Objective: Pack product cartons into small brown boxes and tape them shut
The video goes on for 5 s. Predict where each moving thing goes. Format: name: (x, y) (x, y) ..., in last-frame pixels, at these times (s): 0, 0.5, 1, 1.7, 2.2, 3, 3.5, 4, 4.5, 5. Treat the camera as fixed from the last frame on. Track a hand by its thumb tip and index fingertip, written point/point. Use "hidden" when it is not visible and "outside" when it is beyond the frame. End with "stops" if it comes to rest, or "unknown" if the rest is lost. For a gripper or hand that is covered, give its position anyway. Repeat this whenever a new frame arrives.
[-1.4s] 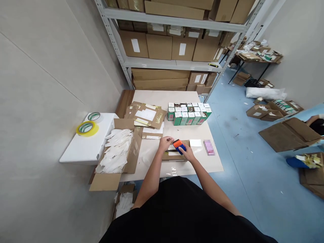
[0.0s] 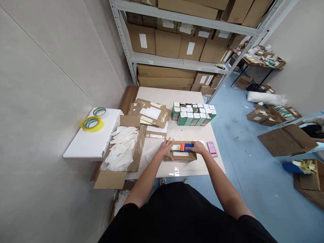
small brown cardboard box: (180, 153) (180, 152) (180, 152) (182, 150) (185, 150) (187, 151) (191, 148) (175, 151) (177, 149) (178, 150)
orange and blue tape dispenser: (186, 146) (187, 148) (195, 149) (208, 149) (202, 150) (205, 150) (196, 141) (175, 143) (177, 142) (180, 143)
left hand: (173, 161)/(173, 140) (170, 160)/(174, 142) (170, 159)/(173, 142) (169, 160)/(173, 143) (181, 161)/(180, 142) (198, 159)/(201, 143) (187, 152)/(185, 132) (167, 140)/(167, 140) (169, 139)/(169, 140) (170, 139)/(171, 141)
right hand: (185, 149)/(191, 148) (186, 151)/(192, 149) (194, 151)/(200, 150) (207, 151)/(212, 150) (202, 152)/(206, 152) (205, 152)/(208, 152) (196, 143)/(202, 143) (174, 144)/(180, 140) (177, 144)/(183, 141) (179, 144)/(186, 141)

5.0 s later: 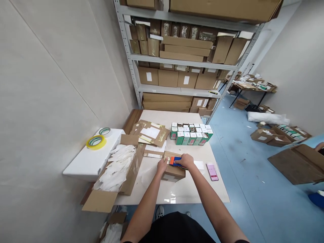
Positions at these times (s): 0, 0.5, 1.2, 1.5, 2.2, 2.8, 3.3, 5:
small brown cardboard box: (173, 169) (182, 167) (183, 167) (184, 166) (172, 165) (166, 169) (174, 172) (155, 168)
orange and blue tape dispenser: (175, 161) (190, 163) (194, 162) (206, 164) (185, 161) (160, 161) (167, 165) (160, 160)
left hand: (166, 157)/(168, 160) (180, 156)/(180, 159) (177, 157)/(177, 160) (177, 157)/(177, 160) (162, 156)/(163, 159) (157, 157)/(156, 156) (162, 162)/(161, 160) (152, 156)/(149, 155)
right hand: (174, 162)/(181, 159) (189, 163)/(196, 162) (192, 163)/(197, 159) (205, 165)/(210, 164) (184, 161)/(190, 161) (161, 163)/(167, 158) (168, 167)/(173, 162) (159, 161)/(166, 160)

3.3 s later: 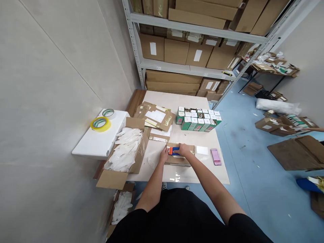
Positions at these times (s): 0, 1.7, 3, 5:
small brown cardboard box: (179, 157) (161, 152) (187, 155) (185, 146)
orange and blue tape dispenser: (174, 151) (167, 146) (215, 159) (209, 168)
left hand: (168, 147)/(167, 145) (159, 141)/(155, 139) (182, 146)/(181, 145) unknown
right hand: (174, 152)/(179, 148) (167, 147)/(172, 145) (215, 160)/(221, 159) (198, 156)/(194, 156)

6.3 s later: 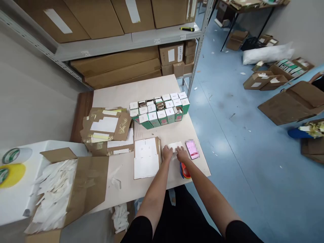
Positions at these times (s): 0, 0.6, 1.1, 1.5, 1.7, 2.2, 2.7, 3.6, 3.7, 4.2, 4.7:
white shipping label: (175, 146) (176, 148) (183, 151) (195, 144) (196, 147) (160, 157) (122, 157) (121, 162) (121, 162) (127, 172) (117, 174)
left hand: (172, 149)/(168, 146) (174, 151)/(173, 151) (174, 152)/(173, 149) (171, 148)/(169, 146) (170, 144)/(170, 142) (154, 163)/(156, 158) (125, 166)/(132, 159) (123, 172)/(128, 163) (123, 172)/(129, 163) (128, 177)/(134, 168) (109, 184)/(119, 179)
right hand: (177, 156)/(175, 148) (180, 149)/(181, 149) (193, 148)/(195, 150) (203, 148)/(202, 149) (204, 150)/(204, 149) (166, 160)/(165, 147) (136, 174)/(137, 169) (133, 176)/(136, 174) (133, 176)/(137, 174) (127, 181)/(131, 177) (124, 179)/(129, 177)

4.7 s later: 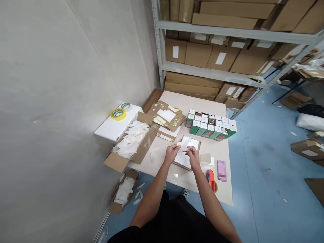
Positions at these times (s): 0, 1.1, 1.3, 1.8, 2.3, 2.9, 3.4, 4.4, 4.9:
white shipping label: (184, 143) (117, 162) (102, 174) (47, 224) (38, 242) (114, 162) (185, 142) (194, 146) (193, 146)
label backing paper: hidden (150, 151) (131, 167) (100, 200) hidden hidden hidden hidden hidden
left hand: (181, 145)/(182, 147) (113, 166)/(118, 165) (95, 182)/(102, 179) (38, 235)/(51, 229) outside/(46, 239) (118, 172)/(118, 170) (178, 151)/(174, 147) (189, 149)/(190, 149) (189, 149)/(190, 149)
right hand: (188, 148)/(188, 150) (153, 151)/(155, 151) (134, 164)/(138, 163) (97, 195)/(103, 195) unknown

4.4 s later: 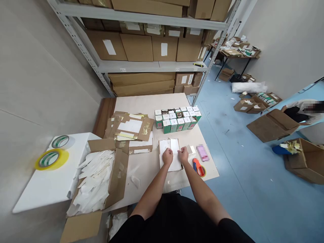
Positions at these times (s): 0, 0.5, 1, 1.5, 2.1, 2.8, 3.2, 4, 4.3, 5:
small brown cardboard box: (171, 154) (171, 154) (171, 154) (161, 155) (156, 157) (161, 147) (156, 154) (100, 242) outside outside
white shipping label: (175, 147) (173, 148) (173, 148) (158, 149) hidden hidden hidden hidden hidden hidden
left hand: (171, 152)/(172, 152) (171, 152)/(172, 152) (174, 157)/(175, 150) (162, 157)/(160, 151) (150, 164)/(144, 155) (158, 168)/(148, 152) (157, 183)/(144, 167) outside outside unknown
right hand: (179, 151)/(181, 149) (179, 151)/(180, 149) (179, 151)/(180, 154) (166, 155)/(164, 156) (163, 164)/(163, 155) (176, 156)/(173, 145) (175, 160)/(169, 151) outside outside unknown

